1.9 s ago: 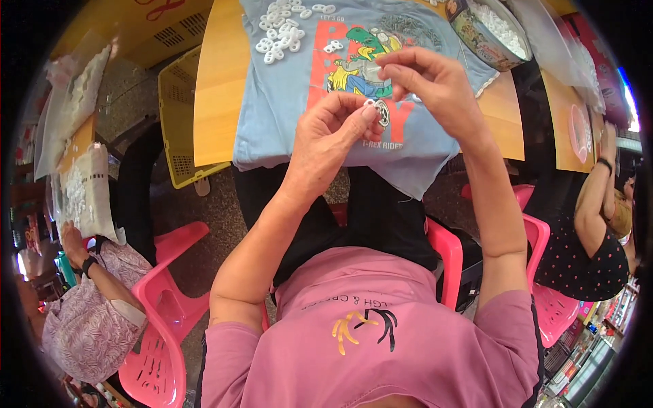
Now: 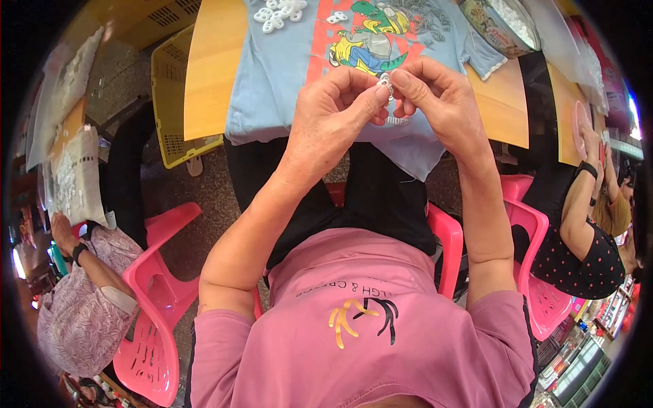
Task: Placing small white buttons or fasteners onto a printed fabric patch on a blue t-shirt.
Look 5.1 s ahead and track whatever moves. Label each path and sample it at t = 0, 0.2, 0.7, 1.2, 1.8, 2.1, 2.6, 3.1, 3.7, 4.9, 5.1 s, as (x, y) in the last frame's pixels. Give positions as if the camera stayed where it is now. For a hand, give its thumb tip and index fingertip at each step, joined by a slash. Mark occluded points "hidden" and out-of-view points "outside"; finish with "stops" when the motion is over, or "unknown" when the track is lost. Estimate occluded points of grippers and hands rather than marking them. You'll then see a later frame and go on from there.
white oval plastic fastener half: (384, 82) (379, 85) (373, 79) (384, 85) (377, 86) (380, 83) (389, 104) (385, 102) (376, 86) (390, 88) (389, 85)
white oval plastic fastener half: (426, 73) (426, 73) (426, 73) (426, 73) (426, 73) (426, 73) (426, 73) (426, 73) (418, 70) (404, 80) (401, 78)
left hand: (387, 89)/(382, 91) (382, 89)/(379, 92) (372, 79)/(373, 85) (383, 90)/(380, 97) (379, 87)/(376, 93) (377, 84)/(377, 92) (390, 104)/(384, 111) (386, 105)/(381, 108) (374, 88)/(371, 91) (390, 93)/(385, 100) (387, 90)/(385, 96)
right hand: (397, 76)/(393, 84) (388, 79)/(388, 82) (396, 80)/(397, 72) (395, 86)/(403, 84) (385, 82)/(394, 85) (398, 85)/(407, 79) (397, 100)/(409, 100) (397, 103)/(404, 103) (422, 80)/(422, 68) (419, 88)/(411, 71) (414, 87)/(411, 70)

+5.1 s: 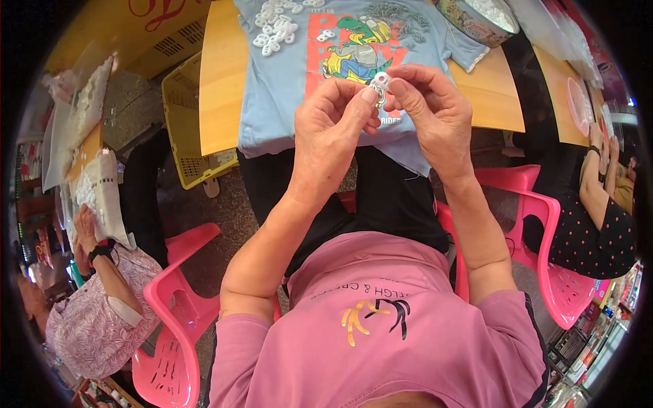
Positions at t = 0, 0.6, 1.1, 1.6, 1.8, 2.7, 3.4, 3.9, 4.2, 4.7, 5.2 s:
white oval plastic fastener half: (373, 87) (355, 84) (364, 89) (359, 96) (360, 93) hidden hidden hidden hidden hidden hidden
white oval plastic fastener half: (383, 80) (360, 78) (369, 82) (360, 93) (360, 91) hidden hidden hidden hidden hidden hidden
white oval plastic fastener half: (329, 33) (329, 33) (329, 33) (329, 33) (329, 33) (325, 34) (351, 50) (366, 65) (372, 74) (381, 82) (372, 82)
left hand: (372, 91)/(372, 98) (357, 84)/(360, 92) (364, 88)/(373, 74) (361, 101)/(385, 87) (365, 99)/(385, 92) (183, 105)/(165, 95) (341, 58)/(344, 57) (358, 70)/(362, 72) (363, 77)/(366, 72) (374, 89)/(372, 79) (369, 90)/(370, 82)
right hand: (395, 85)/(391, 71) (370, 90)/(369, 76) (389, 84)/(382, 57) (381, 100)/(382, 51) (379, 99)/(384, 53) (333, 33)/(332, 27) (362, 43)/(351, 35) (373, 73)/(367, 64) (382, 87)/(382, 72) (387, 88)/(383, 81) (417, 47)/(416, 44)

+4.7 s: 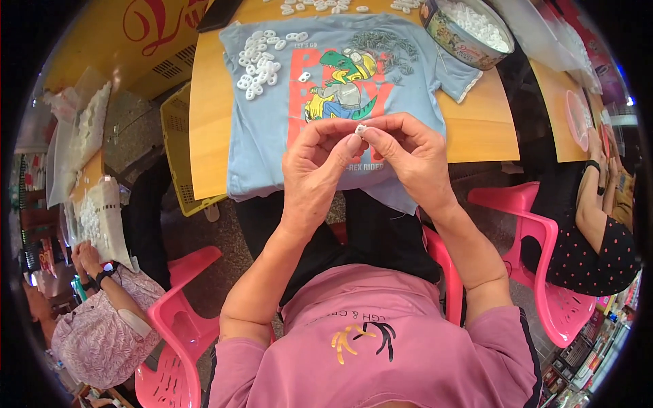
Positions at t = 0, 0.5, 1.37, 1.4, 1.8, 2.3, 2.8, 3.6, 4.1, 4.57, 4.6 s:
white oval plastic fastener half: (360, 131) (352, 130) (353, 133) (353, 133) (353, 133) (349, 129) (350, 128) (353, 132) (343, 129) (347, 132) (349, 132)
small metal spring clip: hidden hidden hidden hidden hidden (404, 80) (363, 119) (364, 124) hidden hidden hidden
left hand: (354, 136)/(354, 124) (350, 137)/(352, 127) (351, 137)/(349, 130) (350, 136)/(349, 130) (351, 135)/(349, 130) (345, 129)/(347, 127) (347, 128)/(347, 123) (352, 132)/(354, 131) (347, 130)/(346, 130) (349, 134)/(348, 135) (350, 137)/(349, 136)
right hand: (368, 134)/(365, 125) (404, 80)/(404, 75) (410, 84)/(412, 78) (410, 84)/(411, 78) (409, 84)/(414, 79) (412, 85)/(410, 77) (375, 119)/(368, 115) (372, 124)/(366, 123) (358, 125)/(357, 127) (367, 132)/(369, 121) (368, 134)/(371, 123)

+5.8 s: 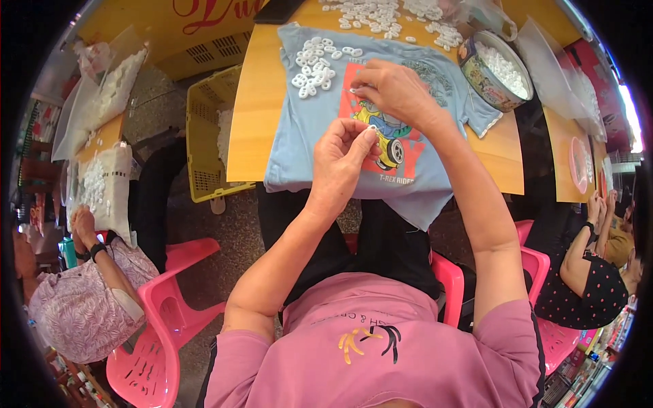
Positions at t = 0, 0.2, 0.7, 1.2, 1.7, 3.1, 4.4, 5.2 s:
white oval plastic fastener half: (372, 129) (374, 128) (375, 127) (375, 127) (375, 127) (358, 115) (374, 124) (378, 122)
white oval plastic fastener half: hidden hidden hidden hidden (310, 68) (375, 117) (383, 115) (381, 113)
left hand: (373, 130)/(370, 130) (374, 130)/(371, 130) (374, 128)/(371, 129) (374, 128)/(371, 129) (373, 128)/(371, 129) (354, 117)/(354, 111) (373, 127)/(370, 126) (378, 134)/(373, 122)
right hand: (361, 89)/(361, 83) (353, 78)/(353, 73) (342, 66)/(342, 63) (334, 71)/(335, 65) (321, 71)/(313, 63) (389, 121)/(380, 113) (392, 125)/(392, 112) (392, 125)/(387, 109)

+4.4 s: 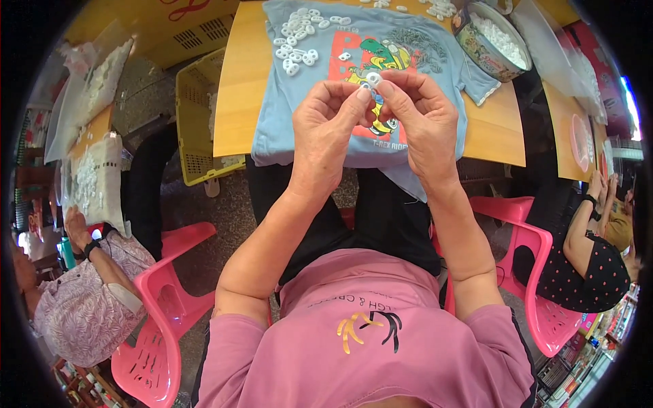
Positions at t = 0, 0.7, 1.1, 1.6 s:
white oval plastic fastener half: (365, 88) (369, 85) (372, 109) (369, 115)
white oval plastic fastener half: (374, 79) (371, 76) (375, 104) (371, 112)
left hand: (364, 90)/(361, 90) (369, 97)/(364, 86) (369, 112)/(400, 99) (366, 121)/(403, 106)
right hand: (385, 88)/(384, 75) (384, 87)/(378, 72) (394, 109)/(392, 70) (390, 118)/(388, 75)

